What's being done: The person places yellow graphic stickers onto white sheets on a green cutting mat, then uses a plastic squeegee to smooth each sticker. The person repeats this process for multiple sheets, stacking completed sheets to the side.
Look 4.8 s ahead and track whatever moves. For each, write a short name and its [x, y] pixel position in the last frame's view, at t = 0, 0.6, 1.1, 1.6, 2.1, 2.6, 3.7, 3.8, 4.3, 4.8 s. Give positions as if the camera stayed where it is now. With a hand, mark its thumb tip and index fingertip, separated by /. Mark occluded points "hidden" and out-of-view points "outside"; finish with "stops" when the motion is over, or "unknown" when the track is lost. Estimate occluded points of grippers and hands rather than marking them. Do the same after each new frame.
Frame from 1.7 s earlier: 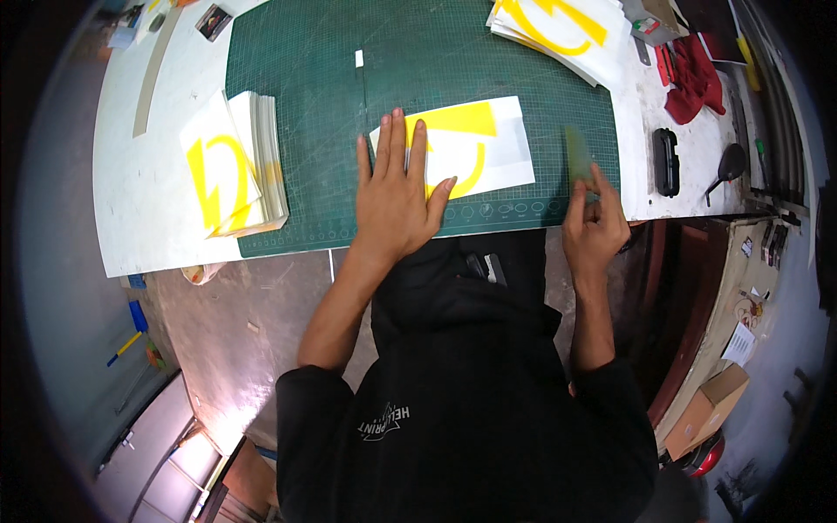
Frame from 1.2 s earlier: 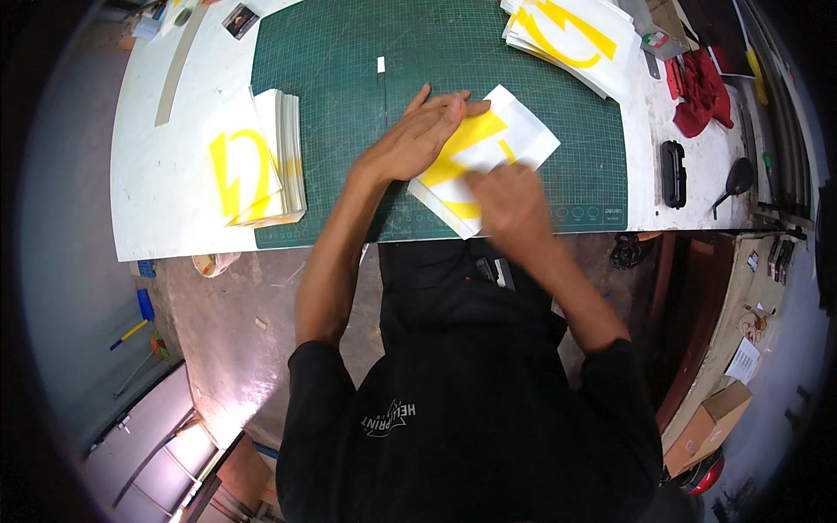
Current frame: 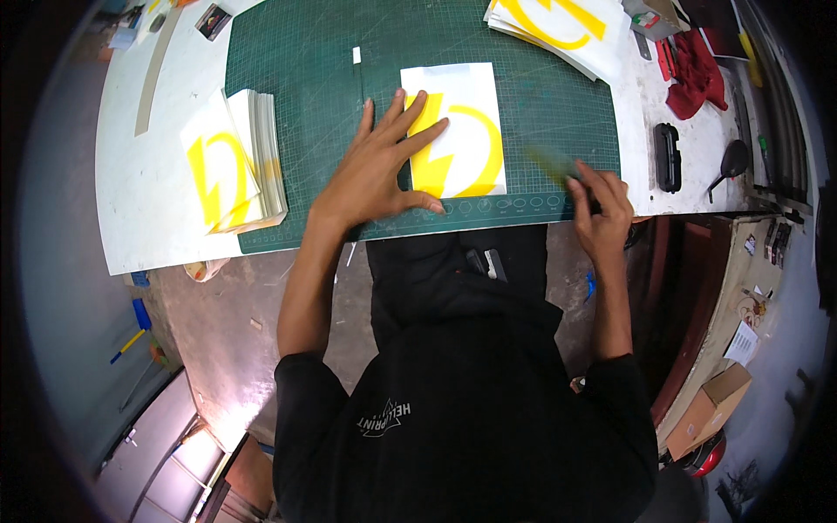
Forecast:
translucent green plastic squeegee: [555, 167] [580, 165] stops
white sheet with yellow lightning graphic: [455, 131] [235, 90] [219, 159] stops
white sheet with yellow lightning graphic: [560, 20] [562, 9] [445, 122] [437, 168] [456, 175] [451, 170] [442, 121] [442, 116] [443, 127] [444, 139]
left hand: [443, 215]/[448, 128] [221, 177]/[216, 167] [289, 219]/[291, 185] [349, 174]/[378, 161] [381, 168]/[360, 136] [381, 160]/[405, 152] [437, 187]/[440, 164] [435, 185]/[439, 162] [435, 201]/[438, 178] [420, 229]/[412, 190]
right hand: [565, 184]/[572, 160] [578, 64]/[576, 55] [504, 191]/[498, 183] [511, 147]/[511, 147] [529, 171]/[507, 150] [516, 164]/[492, 151] [488, 193]/[489, 180] [482, 183]/[480, 165] [486, 197]/[480, 178] [456, 232]/[455, 198]

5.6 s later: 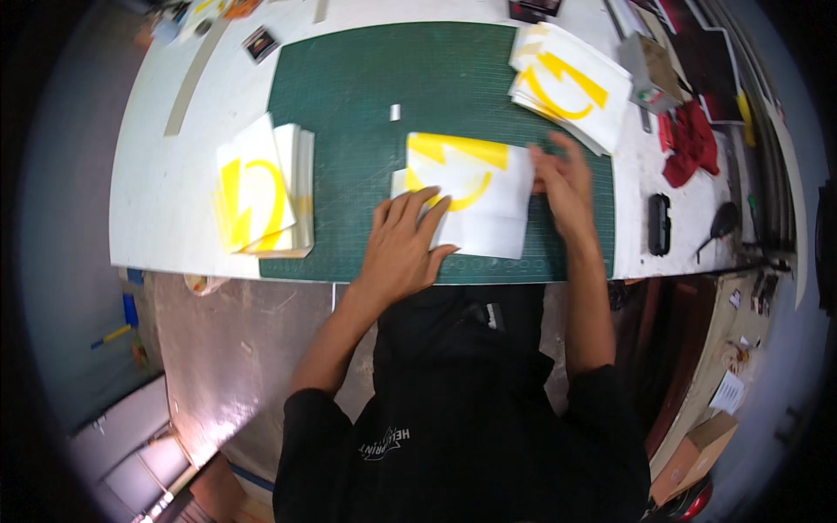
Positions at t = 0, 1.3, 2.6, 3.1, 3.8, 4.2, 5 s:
translucent green plastic squeegee: [579, 233] [579, 233] [579, 233] [579, 233] [579, 233] [579, 233] [527, 196]
white sheet with yellow lightning graphic: [467, 194] [465, 201] [465, 210] stops
left hand: [454, 248]/[447, 200] [418, 233]/[421, 203] [424, 261]/[431, 241] [413, 264]/[418, 244] [471, 263]/[467, 233] [464, 237]/[439, 173] [472, 241]/[431, 171]
right hand: [529, 154]/[545, 138] [508, 226]/[503, 212] [494, 266]/[493, 245] [492, 275]/[495, 240] [480, 180]/[478, 157] [446, 202]/[453, 170] [539, 217]/[545, 196]

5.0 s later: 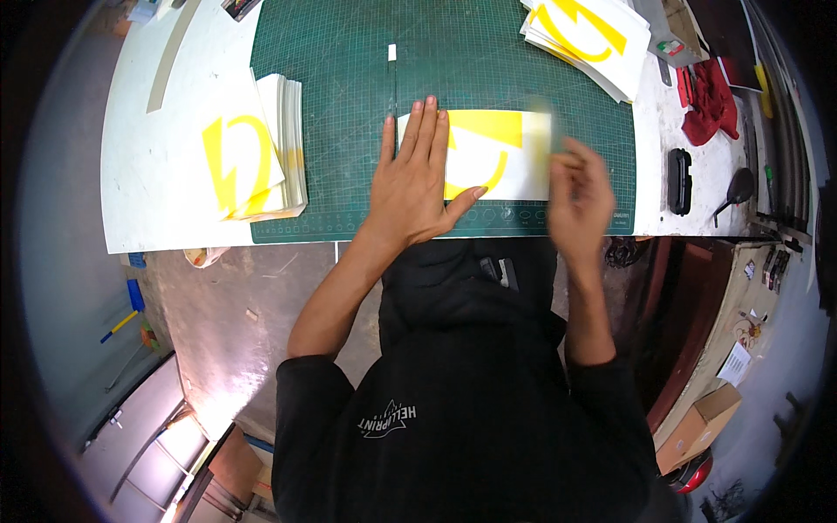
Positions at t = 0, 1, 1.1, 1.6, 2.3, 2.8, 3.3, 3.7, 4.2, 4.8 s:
translucent green plastic squeegee: [544, 141] [580, 193] [593, 186] [443, 253] [494, 239] [479, 196] [584, 193] [595, 184] stops
white sheet with yellow lightning graphic: [475, 154] [472, 157] [477, 149] [475, 163] [463, 147] [461, 139] [465, 139] [426, 117] [238, 151] [242, 145]
white sheet with yellow lightning graphic: [590, 34] [590, 34] [590, 34] [590, 34] [590, 34] [590, 34] [590, 34] [590, 34] [589, 22] [449, 163]
left hand: [483, 190]/[435, 114] [458, 170]/[446, 117] [457, 167]/[439, 118] [464, 115]/[484, 119] [444, 160]/[442, 117] [461, 189]/[469, 135] [463, 200]/[475, 144] [389, 157]/[391, 149] [254, 223]/[255, 214] [399, 175]/[419, 164]
right hand: [557, 164]/[563, 142] [580, 208]/[588, 193] [592, 206]/[600, 190] [472, 257]/[460, 240] [515, 255]/[506, 246] [497, 194]/[481, 179] [592, 207]/[598, 186] [587, 96]/[600, 74] [597, 81]/[589, 68] [525, 202]/[535, 163]

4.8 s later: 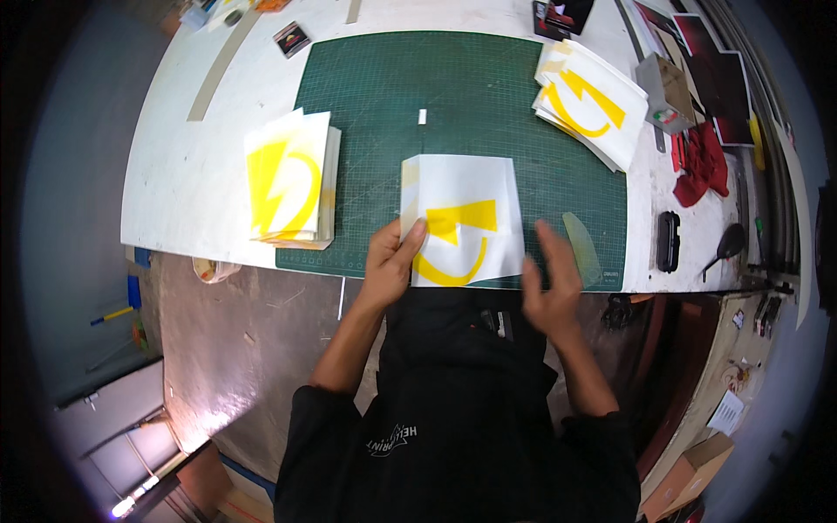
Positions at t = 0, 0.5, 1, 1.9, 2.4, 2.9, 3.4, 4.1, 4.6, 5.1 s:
white sheet with yellow lightning graphic: [463, 220] [468, 229] [491, 235] [483, 187] [491, 190] [488, 205] [489, 201] [492, 192] [492, 192] [486, 211]
left hand: [419, 226]/[436, 218] [389, 237]/[417, 228] [435, 220]/[417, 189] [455, 212]/[428, 179] [461, 249]/[479, 227] [459, 282]/[458, 242] [480, 279]/[465, 239] [470, 249]/[466, 142] [478, 240]/[483, 155] [445, 250]/[453, 227]
right hand: [524, 259]/[536, 225] [527, 224]/[527, 221] [551, 248]/[539, 233] [527, 217]/[536, 200] [513, 255]/[522, 233] [481, 279]/[487, 256] [554, 214]/[569, 180] [486, 204]/[484, 175] [522, 231]/[531, 193] [514, 254]/[509, 238]

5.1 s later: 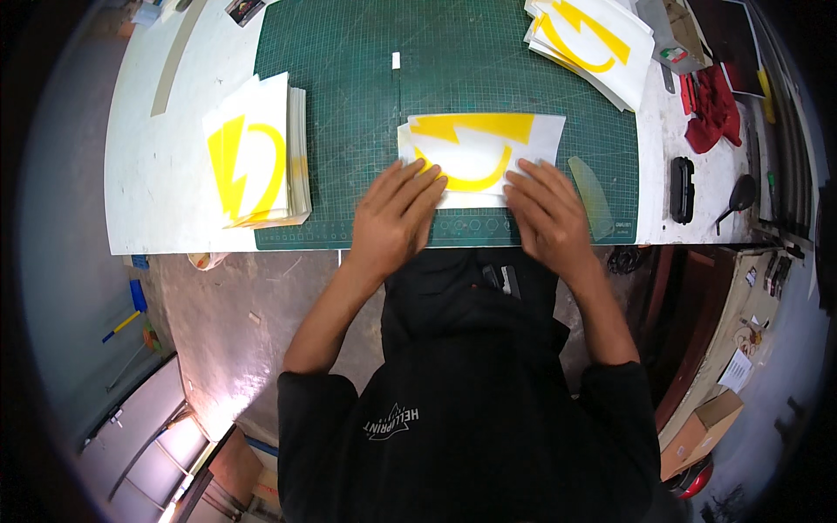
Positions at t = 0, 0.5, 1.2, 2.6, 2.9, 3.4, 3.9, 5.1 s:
left hand: [437, 207]/[443, 181] [439, 225]/[441, 201] [434, 221]/[439, 203] [491, 241]/[469, 197] [480, 217]/[468, 189] [471, 195]/[444, 124] [477, 188]/[439, 124] [475, 186]/[447, 138]
right hand: [515, 205]/[508, 188] [506, 222]/[504, 204] [507, 220]/[504, 203] [519, 180]/[521, 145] [487, 125]/[482, 105] [448, 177]/[450, 128] [591, 205]/[604, 192] [591, 208]/[604, 188]

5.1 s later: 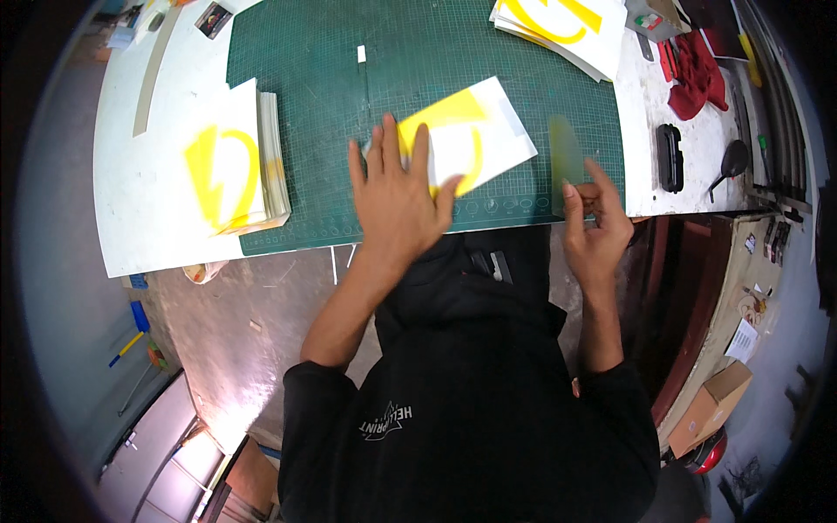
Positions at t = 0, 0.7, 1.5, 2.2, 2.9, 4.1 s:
translucent green plastic squeegee: [566, 160] [440, 177] [447, 196] [592, 165] stops
white sheet with yellow lightning graphic: [458, 141] [455, 156] [443, 136] [433, 112] [215, 159] [218, 157]
white sheet with yellow lightning graphic: [565, 18] [565, 18] [565, 18] [565, 18] [561, 11] [465, 168]
left hand: [451, 171]/[419, 125] [458, 114]/[466, 106] [442, 178]/[448, 125] [439, 182]/[444, 169] [237, 219]/[225, 207] [384, 163]/[385, 148]
right hand: [574, 183]/[586, 161] [491, 200]/[473, 180] [485, 196]/[464, 177] [567, 105]/[576, 81] [592, 87]/[595, 82] [553, 167]/[552, 167]

